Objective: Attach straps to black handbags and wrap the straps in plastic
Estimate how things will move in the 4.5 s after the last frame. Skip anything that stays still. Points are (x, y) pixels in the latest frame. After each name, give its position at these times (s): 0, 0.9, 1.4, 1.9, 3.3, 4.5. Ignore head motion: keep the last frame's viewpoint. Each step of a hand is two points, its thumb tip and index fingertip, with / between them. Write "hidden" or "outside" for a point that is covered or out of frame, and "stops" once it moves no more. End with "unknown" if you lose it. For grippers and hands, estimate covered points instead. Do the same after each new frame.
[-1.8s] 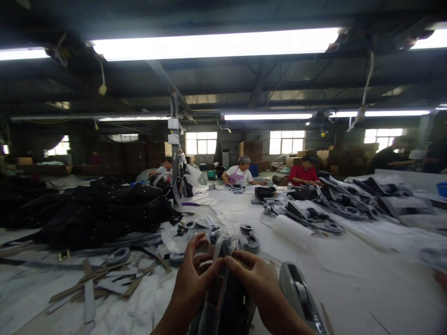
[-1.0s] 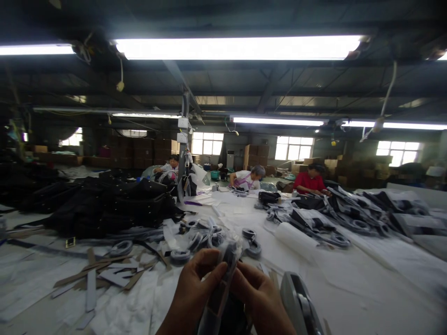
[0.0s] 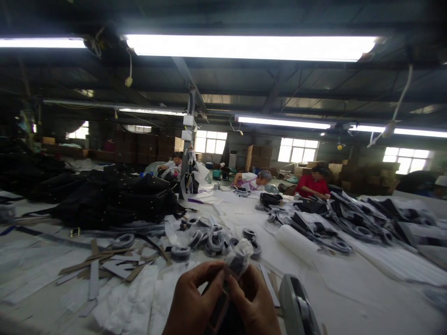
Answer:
black handbag with plastic-wrapped strap: (230, 307) (232, 311) (239, 302) (235, 302) (240, 312) (244, 309)
left hand: (227, 271)/(229, 265) (223, 273)/(225, 254) (220, 280)/(224, 254) (223, 265)/(218, 257) (238, 277)/(236, 266) (237, 278)/(223, 263)
right hand: (228, 273)/(228, 262) (228, 272)/(227, 260) (225, 269)/(224, 259) (228, 270)/(227, 260) (237, 282)/(234, 276) outside

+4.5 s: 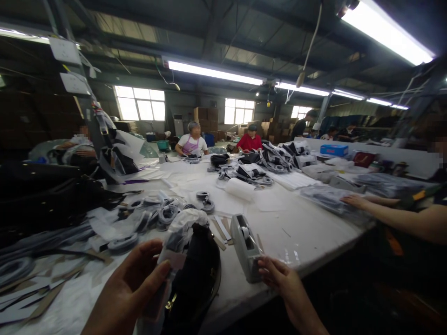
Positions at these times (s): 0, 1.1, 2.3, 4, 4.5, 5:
black handbag with plastic-wrapped strap: (187, 277) (185, 286) (187, 278) (199, 230) stops
hang tag with string: hidden hidden hidden (98, 227) (95, 225) (119, 237)
left hand: (173, 256)/(161, 242) (173, 268)/(171, 254) (171, 265)/(168, 254) (94, 232)/(90, 231) (76, 212)/(79, 213) (102, 202)/(109, 210)
right hand: (264, 257)/(260, 258) (176, 267)/(187, 278) (176, 267)/(163, 267) unknown

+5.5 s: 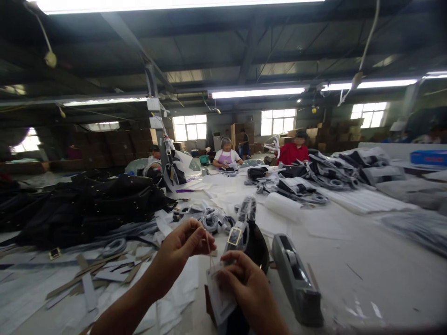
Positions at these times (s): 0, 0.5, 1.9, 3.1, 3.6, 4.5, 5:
black handbag with plastic-wrapped strap: (241, 270) (241, 270) (239, 275) (234, 280) (237, 275) stops
hang tag with string: (221, 290) (233, 287) (239, 275) (245, 262) (231, 277) (220, 272) (210, 313)
left hand: (205, 227)/(207, 238) (213, 235)/(211, 246) (237, 254)/(239, 257) (227, 268)/(226, 244) (225, 278)/(234, 248) (223, 273)/(223, 274) (214, 296)/(214, 295)
right hand: (219, 270)/(221, 262) (235, 273)/(227, 266) (241, 253)/(240, 265) (236, 266)/(241, 248) (227, 268)/(231, 229) (237, 273)/(230, 266) (238, 267)/(233, 265)

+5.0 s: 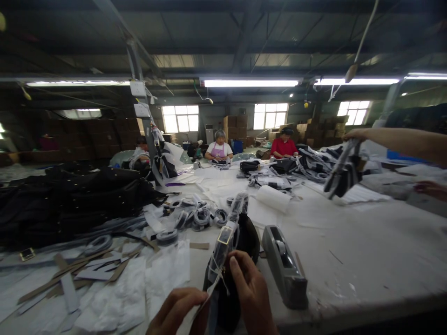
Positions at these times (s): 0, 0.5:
right hand: (231, 261)/(225, 259) (221, 254)/(229, 238)

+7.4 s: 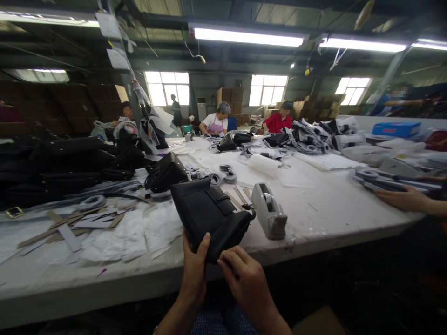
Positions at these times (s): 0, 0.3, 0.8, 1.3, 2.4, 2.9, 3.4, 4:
black handbag with flap and gold clasp: (210, 217) (213, 221) (212, 218) (209, 218) (231, 206) (216, 208) stops
small white scrap: (219, 262) (208, 275) (251, 270) hidden hidden hidden hidden hidden
left hand: (206, 231)/(191, 221) (204, 229)/(196, 221) (205, 232)/(200, 222) (204, 235)/(203, 227) unknown
right hand: (222, 260)/(218, 262) (212, 273)/(213, 281) (252, 268)/(246, 272) (309, 307)/(310, 315) (255, 207)/(255, 188) (243, 197)/(241, 194) (222, 178)/(224, 184) (254, 185)/(245, 186)

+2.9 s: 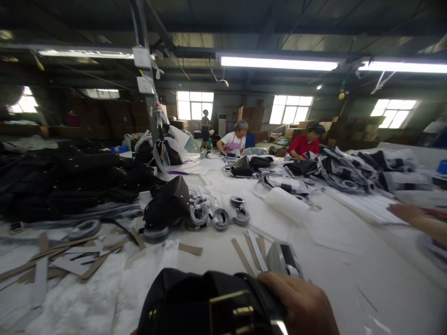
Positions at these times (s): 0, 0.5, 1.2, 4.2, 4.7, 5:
black handbag with flap and gold clasp: (210, 307) (216, 298) (215, 297) hidden (182, 261) (182, 261)
black leather strap: (120, 224) (120, 224) (120, 224) (121, 230) (136, 199) (155, 203)
right hand: (256, 297)/(253, 289) (227, 250)/(229, 257) (275, 278)/(260, 264) unknown

